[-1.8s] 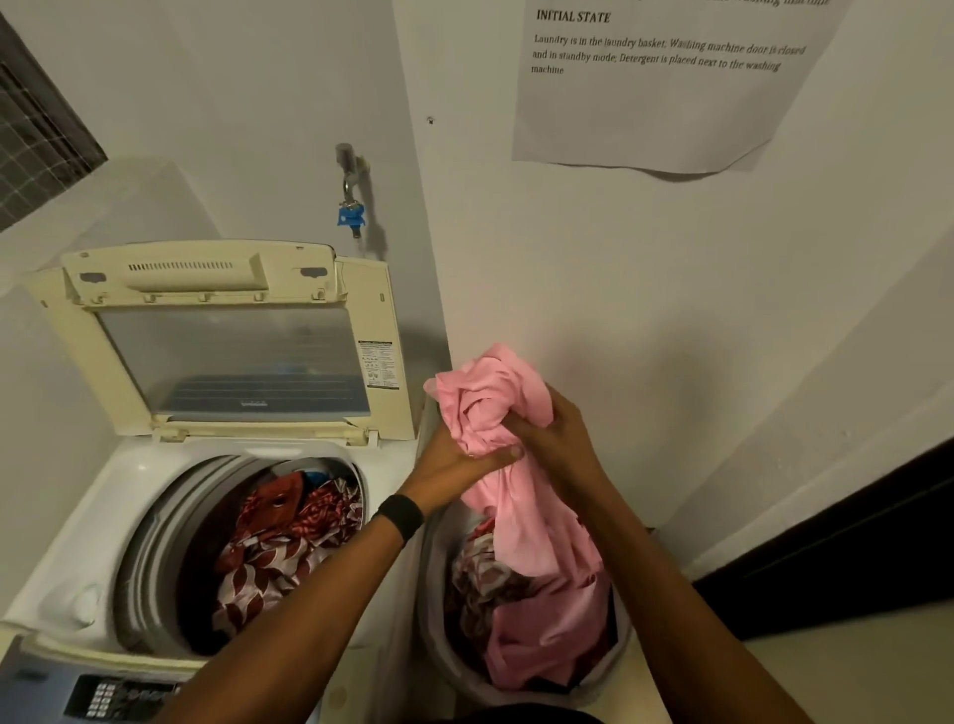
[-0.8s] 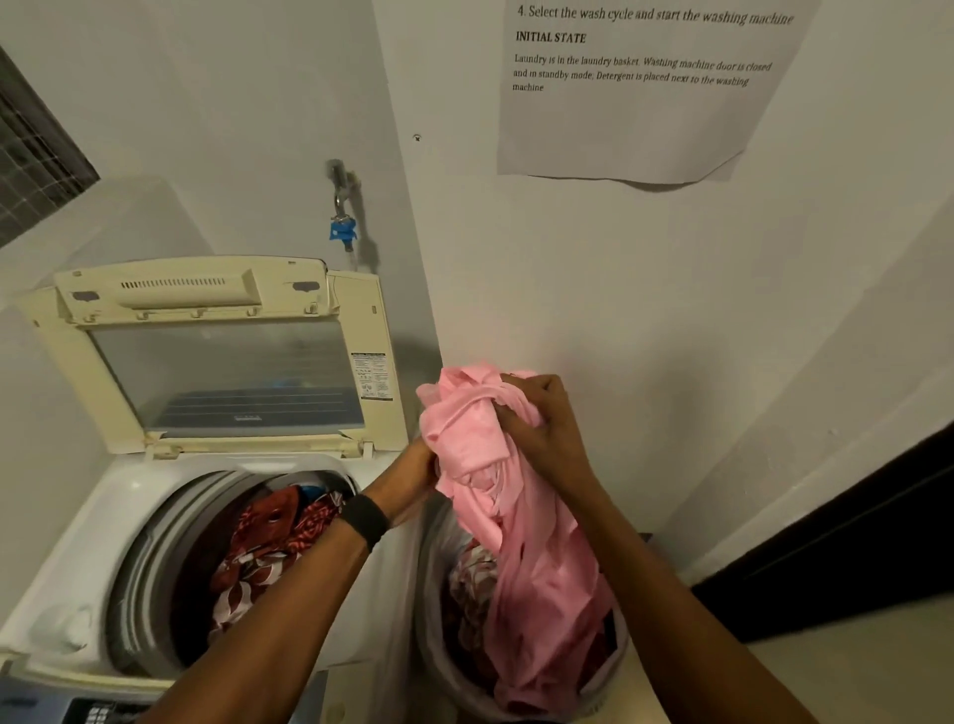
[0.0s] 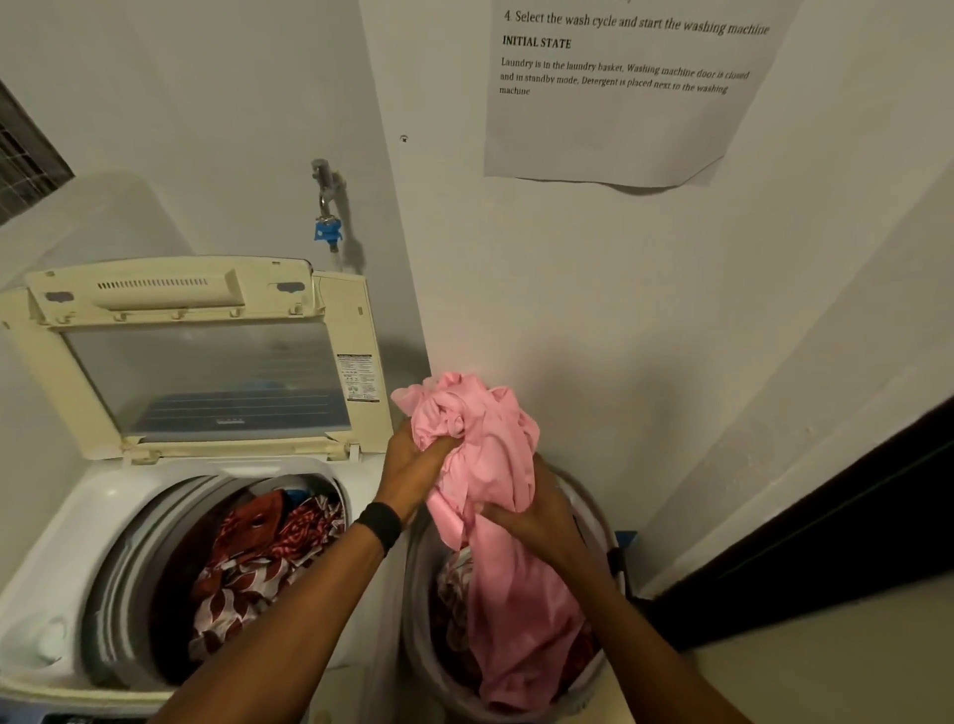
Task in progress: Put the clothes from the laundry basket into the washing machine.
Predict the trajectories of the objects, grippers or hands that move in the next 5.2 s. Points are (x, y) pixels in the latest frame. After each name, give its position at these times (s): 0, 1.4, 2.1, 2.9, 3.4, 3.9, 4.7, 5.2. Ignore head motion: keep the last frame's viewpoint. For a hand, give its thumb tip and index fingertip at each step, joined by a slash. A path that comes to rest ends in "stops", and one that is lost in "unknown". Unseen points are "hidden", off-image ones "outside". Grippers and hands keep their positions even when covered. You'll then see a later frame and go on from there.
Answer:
pink cloth: (495, 500) (490, 464) (492, 445) (376, 426) (194, 510) (263, 541) (292, 556) (278, 569)
left hand: (466, 433)/(452, 409) (472, 459)/(466, 413) (479, 409)/(457, 395) (344, 435)/(338, 416) (138, 506)/(152, 503) (211, 522)/(195, 512) (238, 556)/(246, 521) unknown
right hand: (478, 507)/(515, 445) (498, 402)/(511, 410) (486, 524)/(530, 466) unknown

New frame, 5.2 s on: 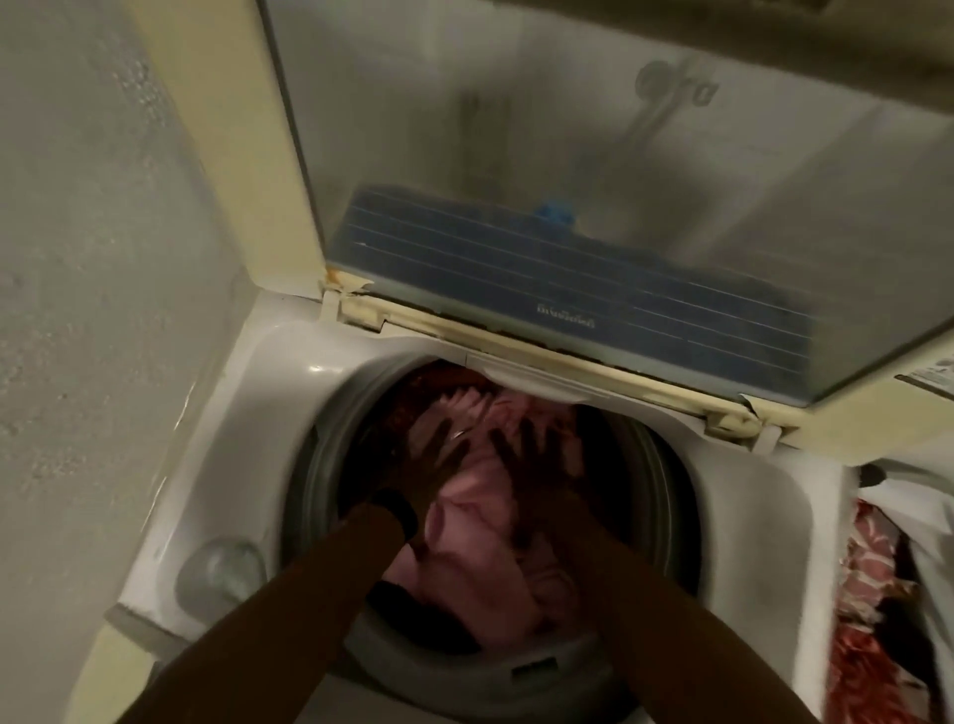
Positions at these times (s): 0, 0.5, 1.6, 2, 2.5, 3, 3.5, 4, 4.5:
pink cloth: (499, 495) (492, 524) stops
red and white patterned curtain: (868, 620) (868, 620) (887, 684) (789, 601) (840, 624) (855, 634) (900, 666) (794, 617) (772, 616)

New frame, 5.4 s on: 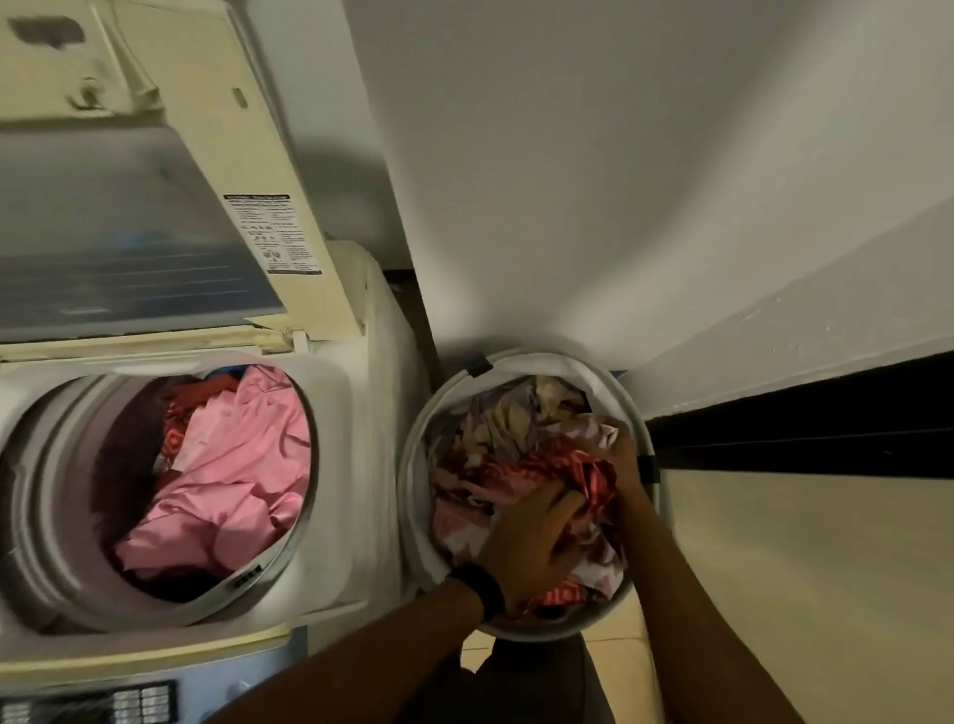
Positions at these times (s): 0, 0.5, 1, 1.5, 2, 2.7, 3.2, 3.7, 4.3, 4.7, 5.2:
red and white patterned curtain: (544, 500) (557, 507) (533, 474) (534, 507) (525, 490) (512, 466) (521, 462) (531, 484) (512, 490) (536, 471) (527, 498)
left hand: (585, 531)/(587, 501) (531, 477)/(497, 447) (479, 378)/(485, 378) (534, 448)/(548, 459) unknown
right hand: (578, 432)/(577, 429) (642, 431)/(608, 429) (602, 465)/(602, 457) (560, 435)/(586, 406) unknown

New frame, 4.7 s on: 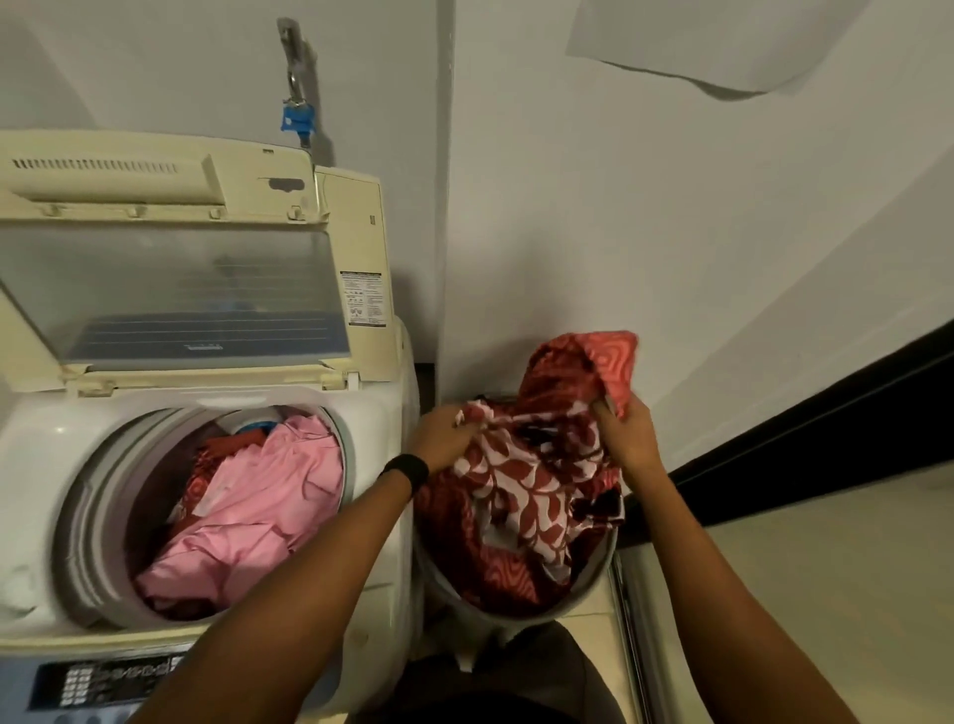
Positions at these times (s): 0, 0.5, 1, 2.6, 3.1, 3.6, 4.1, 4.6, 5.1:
red and white patterned curtain: (529, 478) (524, 490) (546, 507) (552, 471) (499, 438) (544, 469) (555, 487) (539, 508) (540, 516)
left hand: (486, 418)/(486, 431) (615, 513)/(607, 473) (484, 461)/(455, 481) (470, 426)/(502, 449) unknown
right hand: (592, 398)/(596, 390) (564, 449)/(566, 435) (586, 480)/(567, 465) (643, 375)/(631, 385) (593, 438)/(557, 453) (639, 407)/(607, 401) (599, 480)/(581, 476) (585, 454)/(585, 445) (582, 496)/(576, 488)

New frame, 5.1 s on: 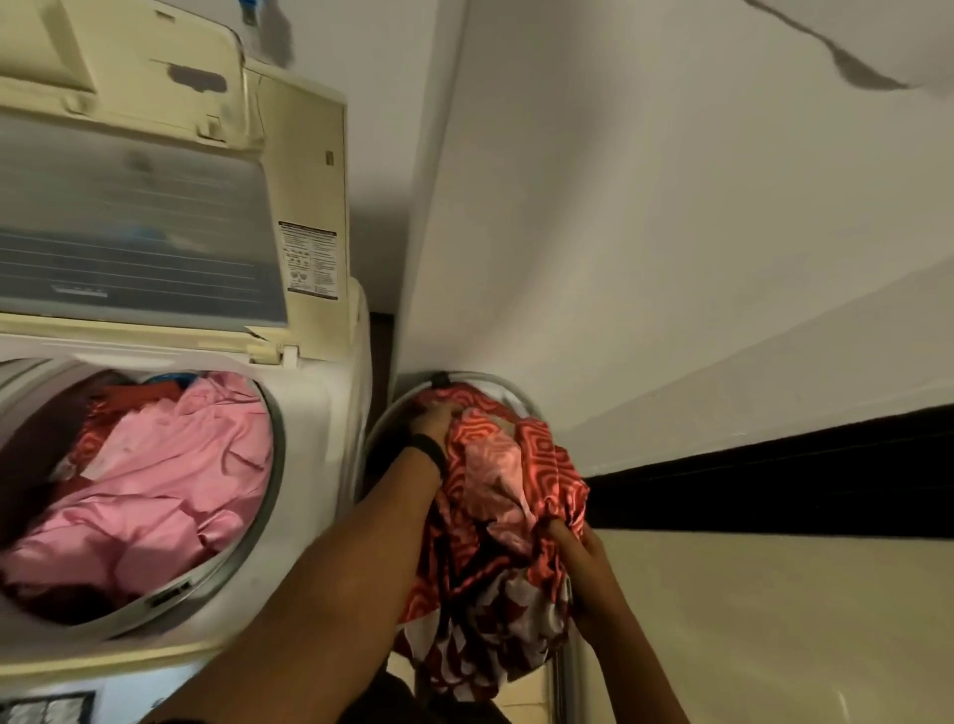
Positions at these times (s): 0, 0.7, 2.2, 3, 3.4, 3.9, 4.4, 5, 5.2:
red and white patterned curtain: (495, 530) (489, 510) (462, 503) (480, 526) (503, 539) (500, 550) (494, 533) (533, 507) (507, 534)
left hand: (465, 407)/(463, 414) (427, 445)/(424, 429) (489, 391)/(501, 372) (551, 354)/(545, 287) (607, 344)/(601, 333) (562, 298)/(556, 327) (547, 285)/(501, 308) (508, 198)/(500, 210) (549, 260)/(548, 283)
right hand: (546, 521)/(539, 507) (549, 481)/(542, 479) (479, 490)/(506, 455) (546, 381)/(540, 357) (579, 381)/(598, 332) (514, 407)/(530, 367) (504, 398)/(482, 364) (696, 212)/(719, 278) (588, 271)/(573, 277)

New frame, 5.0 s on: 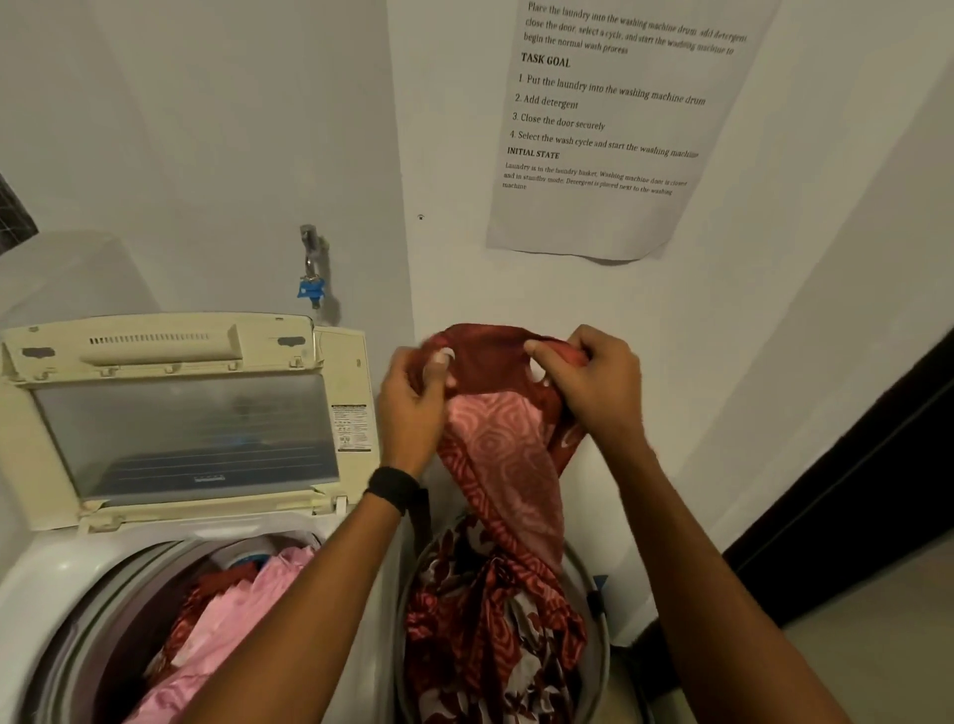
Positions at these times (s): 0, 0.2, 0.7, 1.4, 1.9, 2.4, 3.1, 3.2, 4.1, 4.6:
red and white patterned curtain: (499, 545) (488, 573) (482, 584) (487, 573) (483, 560) (479, 576) (481, 602) (476, 598) (478, 600) (492, 593)
left hand: (441, 356)/(442, 363) (476, 383)/(484, 398) (477, 386)/(486, 403) (499, 439)/(491, 413) (443, 375)/(443, 377) (478, 373)/(489, 399) (489, 376)/(492, 393) (479, 369)/(483, 388) (475, 429)/(472, 413) (498, 398)/(497, 421)
right hand: (534, 340)/(567, 369) (487, 381)/(487, 388) (469, 424)/(496, 424) (502, 417)/(530, 430) (534, 457)/(540, 457) (520, 389)/(532, 435) (509, 467)/(506, 446) (523, 470)/(525, 460) (529, 489)/(532, 474) (505, 384)/(517, 411)

